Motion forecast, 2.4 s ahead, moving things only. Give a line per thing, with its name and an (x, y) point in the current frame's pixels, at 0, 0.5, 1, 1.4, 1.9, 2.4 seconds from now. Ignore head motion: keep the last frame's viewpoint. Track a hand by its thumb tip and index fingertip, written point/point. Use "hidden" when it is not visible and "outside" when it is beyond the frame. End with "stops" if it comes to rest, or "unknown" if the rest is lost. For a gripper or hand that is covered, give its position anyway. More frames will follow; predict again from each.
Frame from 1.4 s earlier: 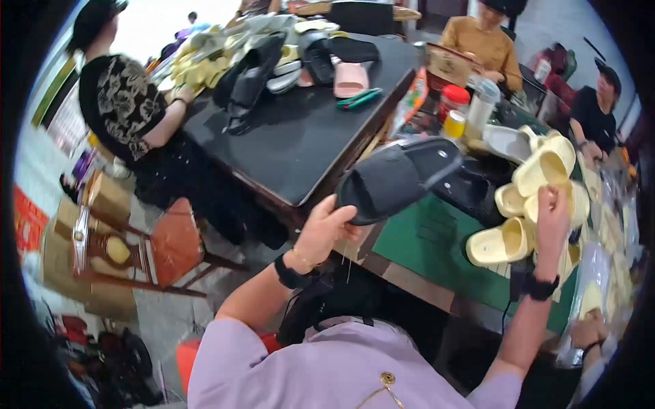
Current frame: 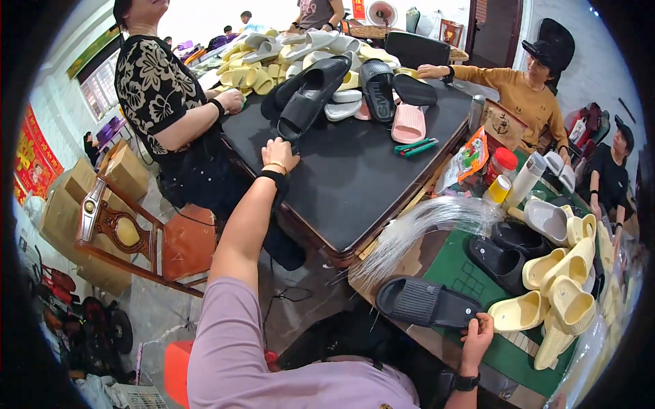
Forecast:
black slide slipper with white sticker: (430, 304) (429, 303) (429, 302) (429, 303) (434, 304) (421, 274)
black slide slipper: (302, 110) (301, 121) (302, 117) (302, 139) (480, 290) (465, 316)
left hand: (297, 158)/(285, 150) (309, 172)/(293, 159) (300, 153)/(290, 141) (311, 135)/(292, 130) (452, 312)/(451, 295) (428, 367)/(430, 364)
right hand: (475, 319)/(478, 315) (473, 318)/(476, 314) (471, 319)/(474, 314) (463, 326)/(475, 310) (445, 337)/(447, 329) (455, 335)/(463, 313)

